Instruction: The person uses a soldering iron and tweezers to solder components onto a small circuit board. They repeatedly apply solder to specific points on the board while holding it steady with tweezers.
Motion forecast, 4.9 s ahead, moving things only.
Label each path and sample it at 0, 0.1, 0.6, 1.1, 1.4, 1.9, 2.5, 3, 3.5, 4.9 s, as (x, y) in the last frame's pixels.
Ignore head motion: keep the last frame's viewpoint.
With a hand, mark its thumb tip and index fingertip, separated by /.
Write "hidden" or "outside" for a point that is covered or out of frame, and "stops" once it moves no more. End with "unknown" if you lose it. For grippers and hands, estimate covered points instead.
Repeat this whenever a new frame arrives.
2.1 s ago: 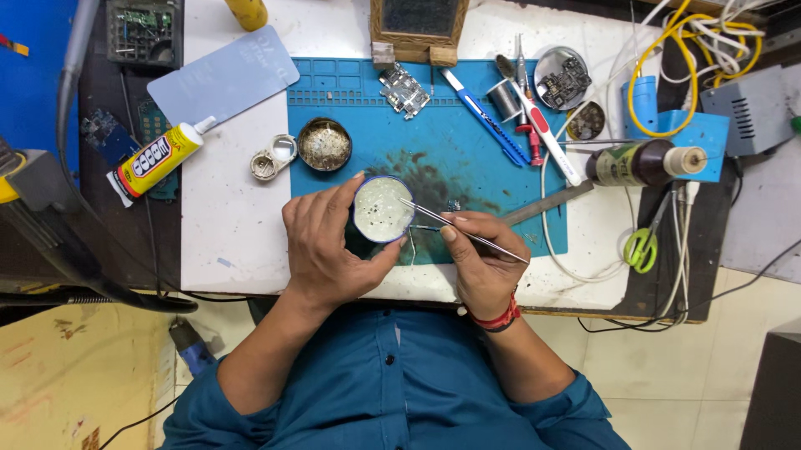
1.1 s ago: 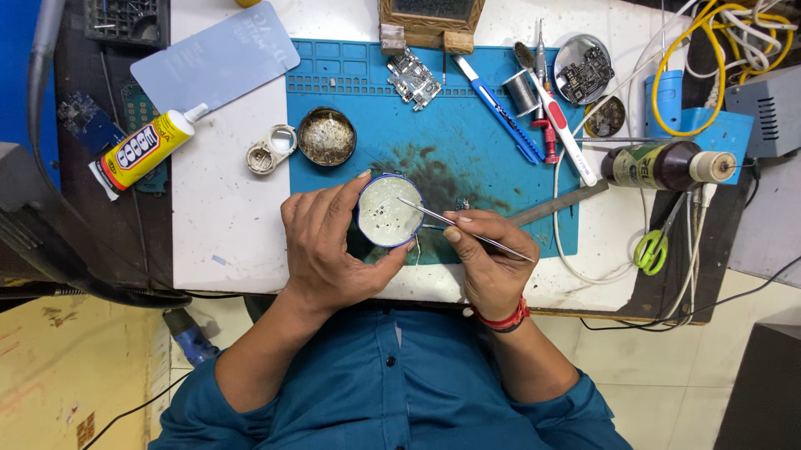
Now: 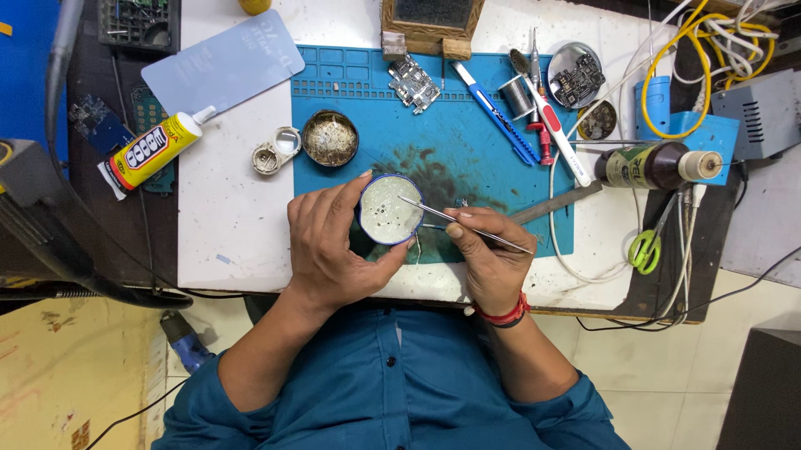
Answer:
blue-rimmed tin of white paste: (389, 209) (389, 209) (388, 209) (382, 200) (331, 143) (322, 134) stops
dark round tin of metal scraps: (329, 139) (329, 139) (329, 139) (329, 139) (300, 85) (291, 75) stops
small white jar with open lid: (275, 151) (275, 151) (275, 151) (275, 151) (259, 141) (239, 130) stops
left hand: (405, 241)/(368, 175) (405, 241)/(368, 175) (404, 241)/(368, 175) (400, 232)/(359, 166) (362, 176)/(303, 111) (378, 219)/(360, 183) (385, 225)/(365, 185) stops
right hand: (450, 230)/(459, 217) (453, 229)/(461, 217) (446, 229)/(454, 214) (455, 228)/(465, 215) (460, 217)/(470, 205) (447, 214)/(454, 206) (442, 216)/(448, 206) (442, 215)/(450, 205) (438, 215)/(444, 205) (447, 210)/(451, 203)

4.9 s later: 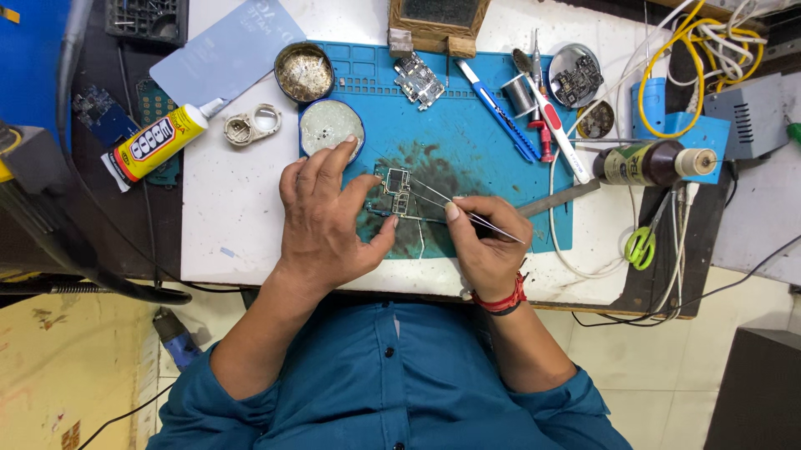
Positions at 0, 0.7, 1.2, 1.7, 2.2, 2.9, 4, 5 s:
metal tweezers: (466, 211) (482, 215) (432, 235) (483, 270) (361, 281) hidden (500, 227) (475, 222)
black and yellow hot air gun: (23, 200) (23, 200) (23, 200) outside (379, 260) (286, 343) (302, 125) (328, 127)
left hand: (391, 221)/(373, 180) (387, 239)/(360, 189) (101, 283)/(12, 270) (53, 249)/outside (327, 326)/(307, 290) (254, 417)/(225, 350) (322, 72)/(323, 102) (359, 90)/(350, 119)
right hand: (453, 206)/(457, 200) (498, 229)/(482, 210) (418, 247)/(418, 239) (469, 281)/(468, 265) (359, 301)/(344, 293) (341, 353)/(337, 359) (472, 223)/(476, 204) (456, 219)/(467, 209)

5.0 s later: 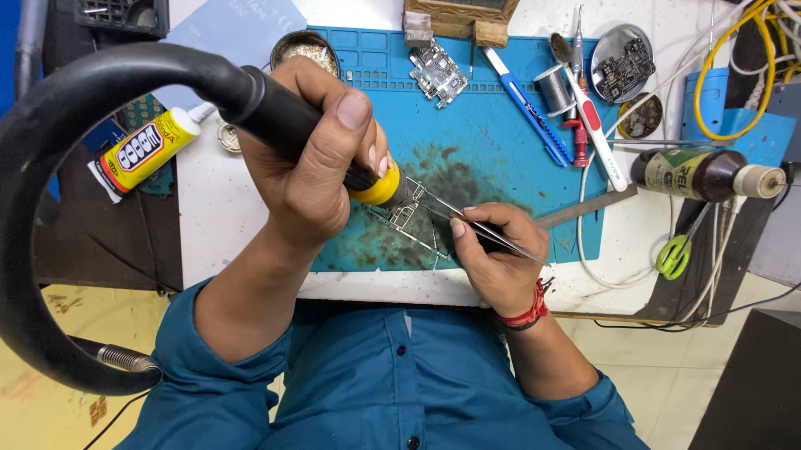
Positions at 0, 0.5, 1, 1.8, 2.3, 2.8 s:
metal tweezers: (478, 225) (477, 233) (474, 239) stops
right hand: (459, 221)/(471, 211) (453, 225)/(467, 218) (447, 227)/(461, 223) stops

